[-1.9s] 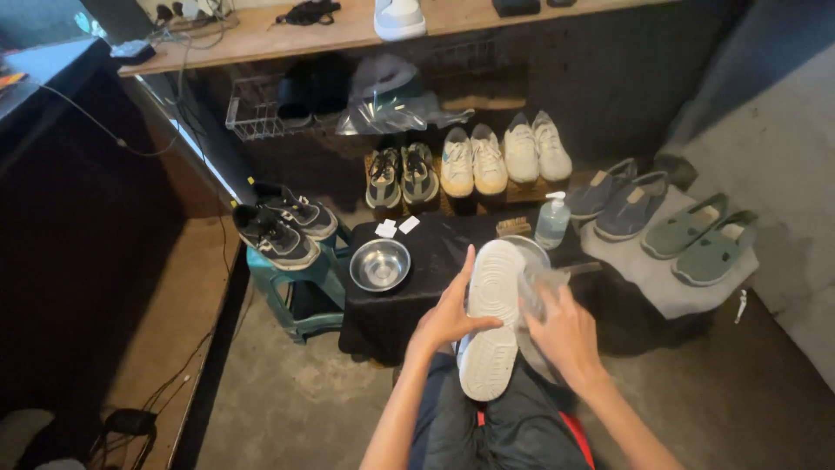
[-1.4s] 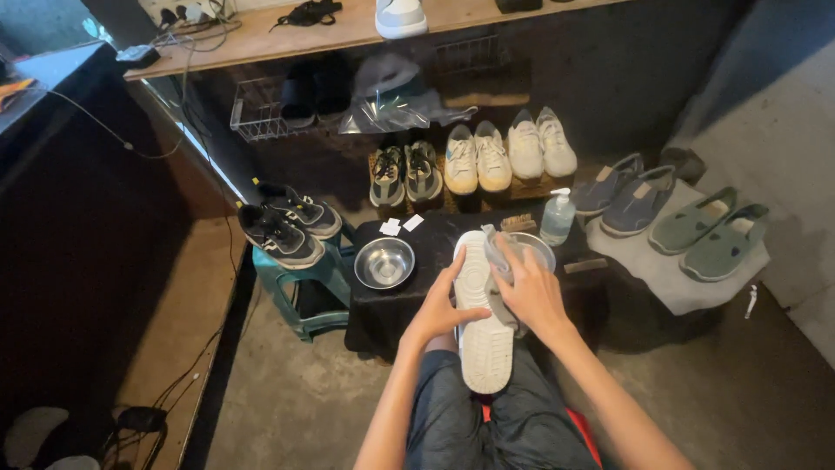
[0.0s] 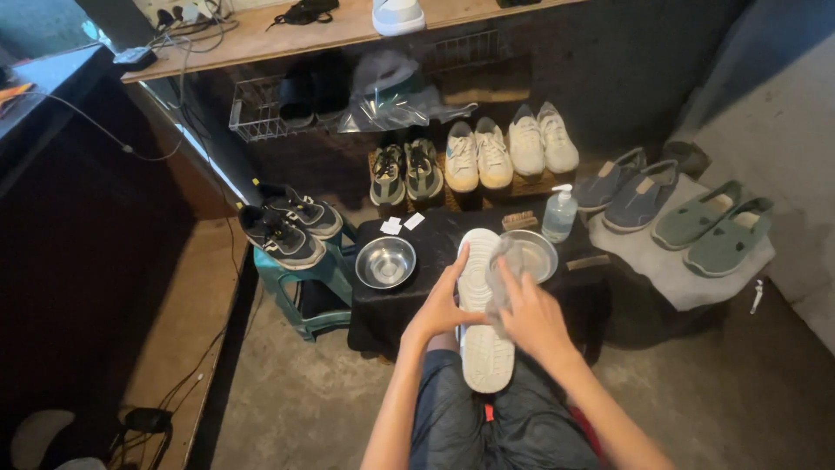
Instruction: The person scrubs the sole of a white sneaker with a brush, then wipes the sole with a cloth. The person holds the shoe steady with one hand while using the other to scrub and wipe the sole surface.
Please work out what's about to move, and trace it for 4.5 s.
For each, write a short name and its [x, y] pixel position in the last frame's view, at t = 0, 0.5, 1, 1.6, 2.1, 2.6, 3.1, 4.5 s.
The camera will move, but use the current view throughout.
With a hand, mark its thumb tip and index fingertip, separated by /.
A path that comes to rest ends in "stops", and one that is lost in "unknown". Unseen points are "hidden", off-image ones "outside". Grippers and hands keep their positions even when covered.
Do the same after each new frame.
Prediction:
grey cloth: [506, 281] [486, 278] [520, 297] [527, 300] [528, 319] [507, 273] [522, 346] [483, 295]
left hand: [489, 320]/[465, 240] [494, 329]/[473, 239] [497, 330]/[473, 235] [499, 329]/[473, 233] [496, 322]/[466, 230] [494, 319]/[463, 233] [480, 285]/[453, 237] [459, 255]/[466, 230]
right hand: [500, 309]/[498, 261] [477, 297]/[474, 254] [522, 328]/[503, 294] [535, 328]/[515, 304] [536, 338]/[521, 324] [503, 311]/[495, 269] [534, 347]/[506, 307] [478, 314]/[466, 275]

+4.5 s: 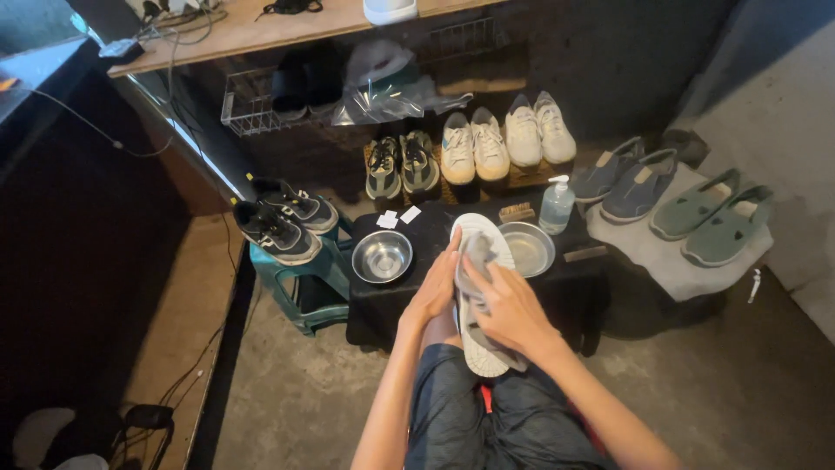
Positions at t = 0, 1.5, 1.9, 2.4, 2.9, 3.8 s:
grey cloth: [480, 287] [498, 306] [508, 344] [496, 340] [485, 302] [504, 348]
left hand: [455, 248]/[461, 221] [483, 277]/[453, 223] [485, 275]/[457, 222] [474, 272]/[448, 225] stops
right hand: [475, 306]/[463, 267] [498, 332]/[482, 296] [516, 377]/[496, 351] [492, 374]/[472, 332] [482, 338]/[469, 296] [514, 382]/[483, 352]

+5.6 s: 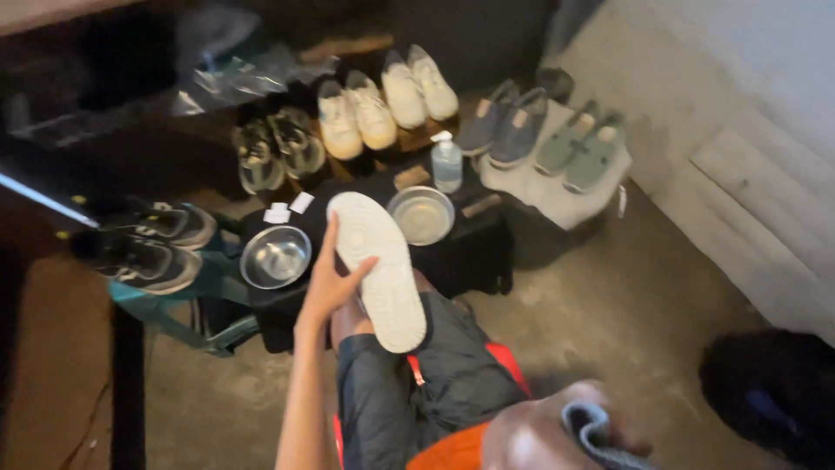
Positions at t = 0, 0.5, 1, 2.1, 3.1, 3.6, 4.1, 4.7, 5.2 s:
grey cloth: hidden hidden [401, 273] [438, 326] [389, 285] [398, 307] [432, 319] [409, 285] [389, 253]
left hand: [379, 261]/[335, 212] [380, 253]/[331, 204] [367, 254]/[321, 205] [364, 256]/[324, 206] [366, 255]/[326, 205] [364, 252]/[321, 204] [364, 254]/[318, 206] [368, 268]/[325, 212] [364, 272]/[324, 218]

